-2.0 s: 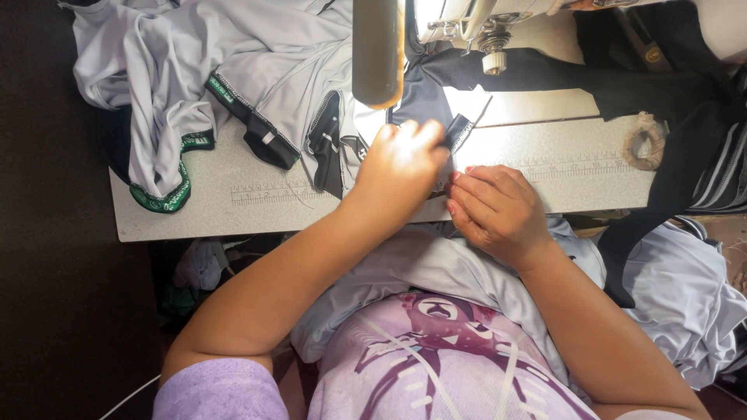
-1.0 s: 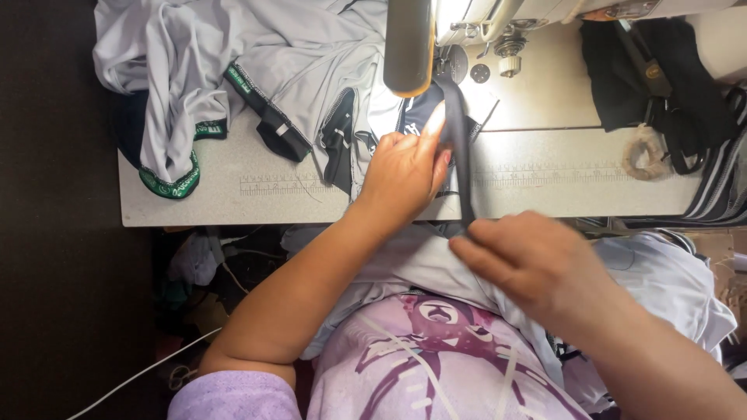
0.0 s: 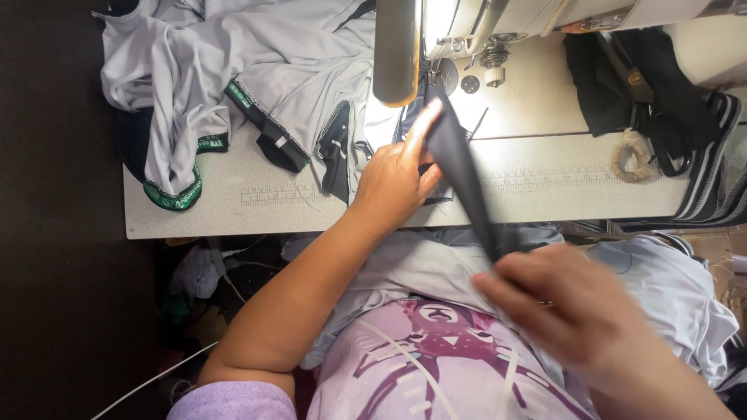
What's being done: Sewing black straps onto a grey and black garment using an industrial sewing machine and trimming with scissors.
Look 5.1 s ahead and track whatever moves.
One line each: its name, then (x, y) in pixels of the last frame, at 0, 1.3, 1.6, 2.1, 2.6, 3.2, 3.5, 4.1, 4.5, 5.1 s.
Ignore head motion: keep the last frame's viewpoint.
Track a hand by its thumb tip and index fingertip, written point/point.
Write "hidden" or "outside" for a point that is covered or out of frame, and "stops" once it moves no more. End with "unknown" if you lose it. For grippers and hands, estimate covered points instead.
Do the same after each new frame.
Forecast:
grey and black garment with green trim: (278, 86) (277, 89) (277, 89) (273, 89) (267, 94) (269, 93) (266, 97) (260, 100) (260, 96) (257, 87)
long black fabric strap: (472, 192) (429, 186) (432, 181) (427, 180) (416, 182) (416, 186) (414, 189) (412, 188) (412, 190) (424, 183)
left hand: (433, 168)/(435, 110) (420, 169)/(427, 168) (413, 182)/(422, 178) (417, 186)/(422, 175) (431, 148)/(421, 101) (430, 156)/(433, 122) (421, 179)/(426, 159) (423, 171)/(428, 152) (422, 151)/(426, 136) (415, 110)/(422, 92)
right hand: (491, 294)/(503, 291) (437, 188)/(442, 172) (439, 188)/(443, 175) (438, 187)/(439, 155) (429, 191)/(433, 166) (427, 190)/(433, 165) (426, 190)/(432, 165) (431, 178)/(433, 159) (430, 158)/(433, 139) (432, 116)/(429, 97)

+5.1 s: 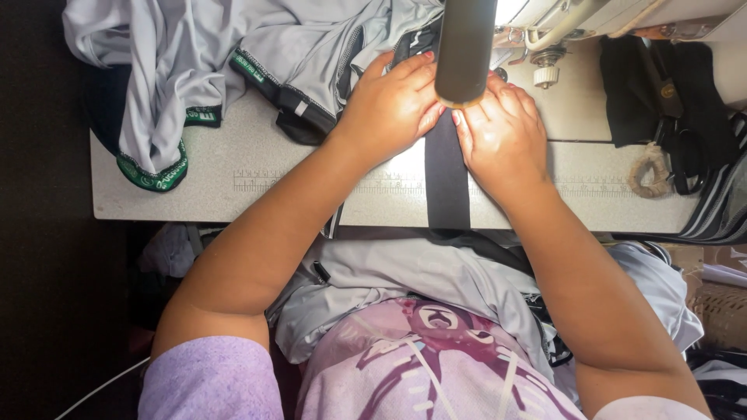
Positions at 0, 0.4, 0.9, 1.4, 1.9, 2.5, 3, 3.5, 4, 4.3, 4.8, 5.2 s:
grey and black garment with green trim: (263, 56) (263, 51) (267, 50) (270, 47) (265, 46) (264, 50) (259, 47) (255, 51) (263, 41) (271, 35) (263, 39) (262, 40)
long black fabric strap: (447, 187) (448, 187) (424, 180) (464, 197) (458, 198) (458, 199) (456, 202) (454, 201) (484, 188) (468, 186) (472, 189) (472, 193)
left hand: (439, 102)/(449, 82) (436, 99)/(448, 78) (437, 108)/(462, 94) (430, 113)/(455, 88) (419, 144)/(457, 114) (416, 142)/(456, 115) (410, 150)/(455, 115) (416, 146)/(454, 107) (438, 109)/(460, 94) (440, 132)/(463, 98) (449, 146)/(460, 100) (427, 150)/(460, 103)
right hand: (459, 111)/(458, 89) (453, 131)/(469, 98) (419, 233)/(426, 205) (482, 138)/(461, 120) (474, 143)/(462, 132) (483, 140)/(466, 121) (500, 102)/(478, 71) (501, 87)/(482, 63) (497, 122)/(470, 99) (490, 123)/(469, 114) stops

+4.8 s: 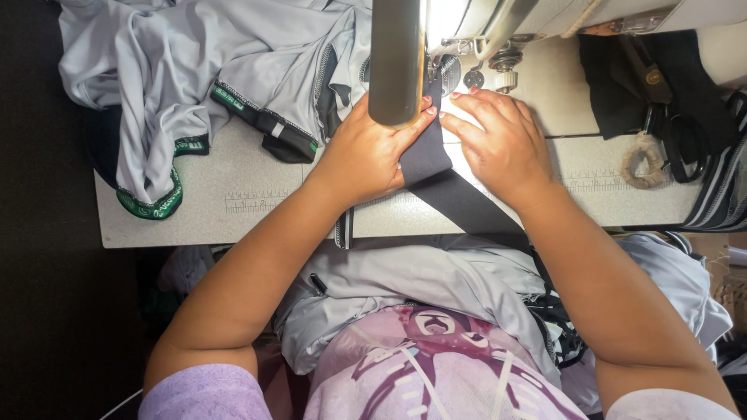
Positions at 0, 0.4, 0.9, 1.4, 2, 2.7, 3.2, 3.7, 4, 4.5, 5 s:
long black fabric strap: (454, 196) (455, 199) (452, 199) (429, 190) (431, 189) (436, 180) (435, 173) (432, 169) (432, 169) (434, 171) (460, 176)
left hand: (428, 156)/(434, 110) (406, 161)/(433, 113) (403, 150)/(424, 120) (393, 137)/(418, 112) (391, 135)/(421, 111) (401, 111)/(421, 87) (403, 95)/(419, 62) (407, 84)/(417, 58) (407, 83)/(418, 58) (410, 57)/(414, 43) unknown
right hand: (465, 127)/(444, 119) (468, 128)/(444, 121) (461, 123)/(444, 121) (431, 184)/(426, 147) (437, 188)/(436, 156) (434, 166)/(435, 134) (431, 155)/(434, 125) (427, 150)/(430, 121) (427, 151)/(429, 120) (430, 149)/(431, 118) (505, 117)/(506, 96)

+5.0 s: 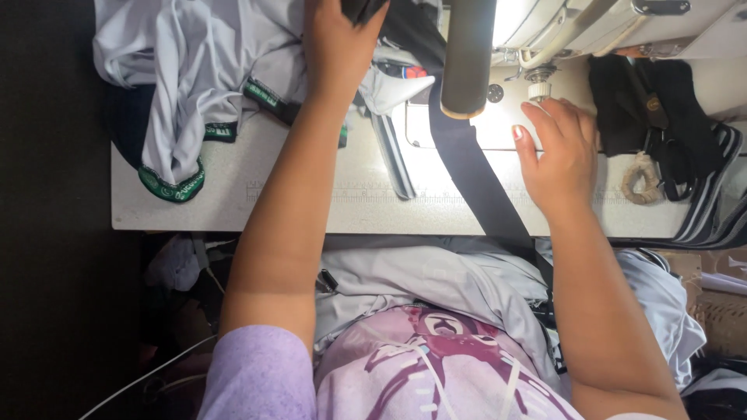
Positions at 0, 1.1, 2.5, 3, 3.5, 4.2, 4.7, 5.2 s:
grey and black garment with green trim: hidden (269, 70) (271, 124) (271, 125) (278, 117) (274, 115) stops
long black fabric strap: (476, 181) (476, 175) (569, 193) stops
right hand: (523, 128)/(525, 109) (476, 206)/(488, 174) (435, 187)/(427, 175) (446, 203)/(450, 208) (478, 182)/(486, 167) (484, 147)/(492, 140) (465, 150)/(485, 130) (465, 129)/(473, 116)

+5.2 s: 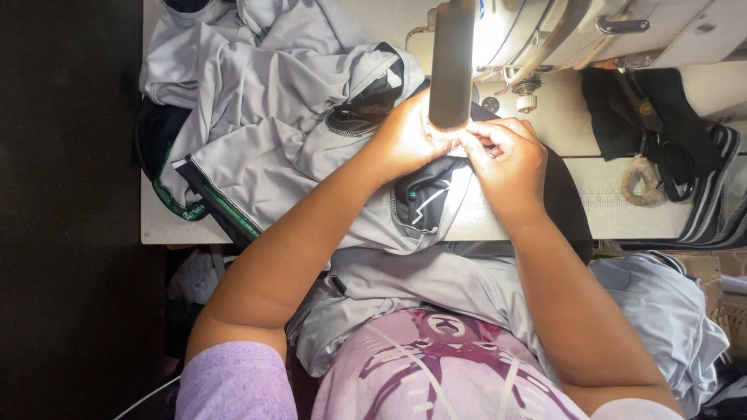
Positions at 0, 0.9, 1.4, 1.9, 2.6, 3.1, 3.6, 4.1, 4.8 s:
grey and black garment with green trim: (286, 128) (291, 130) (283, 131) (278, 118) (265, 119) (270, 117) (272, 122) (279, 126) (296, 110)
left hand: (465, 142)/(456, 109) (332, 220)/(333, 201) (475, 131)/(463, 122) (440, 111)/(428, 107) (435, 94)/(427, 98) (437, 98)/(451, 108) (431, 101)/(420, 106) (437, 116)/(425, 118) (455, 119)/(452, 104)
right hand: (462, 139)/(469, 127) (486, 133)/(481, 129) (471, 136)/(469, 136) (445, 145)/(453, 127) (421, 179)/(420, 174) (437, 207)/(433, 204) (413, 225)/(412, 227) (465, 184)/(469, 163) (458, 162)/(480, 129)

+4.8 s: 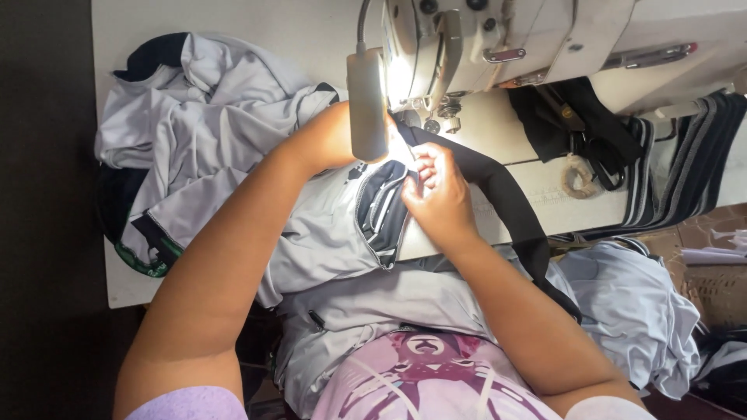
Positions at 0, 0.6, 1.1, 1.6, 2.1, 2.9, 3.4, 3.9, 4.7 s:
long black fabric strap: (508, 198) (508, 198) (508, 198) (508, 198) (508, 198) (508, 198) (453, 142) (489, 186) (496, 193)
left hand: (394, 146)/(391, 131) (398, 139)/(395, 133) (395, 139)/(395, 130) (392, 136)/(394, 118) (399, 145)/(401, 127) (401, 141)/(402, 142) (362, 190)/(350, 163) (385, 214)/(376, 194) (401, 152)/(380, 152)
right hand: (407, 182)/(420, 150) (419, 171)/(425, 155) (427, 149)/(421, 146) (410, 163)/(420, 150) (410, 172)/(420, 161) (420, 178)/(413, 167) (420, 184)/(411, 167) stops

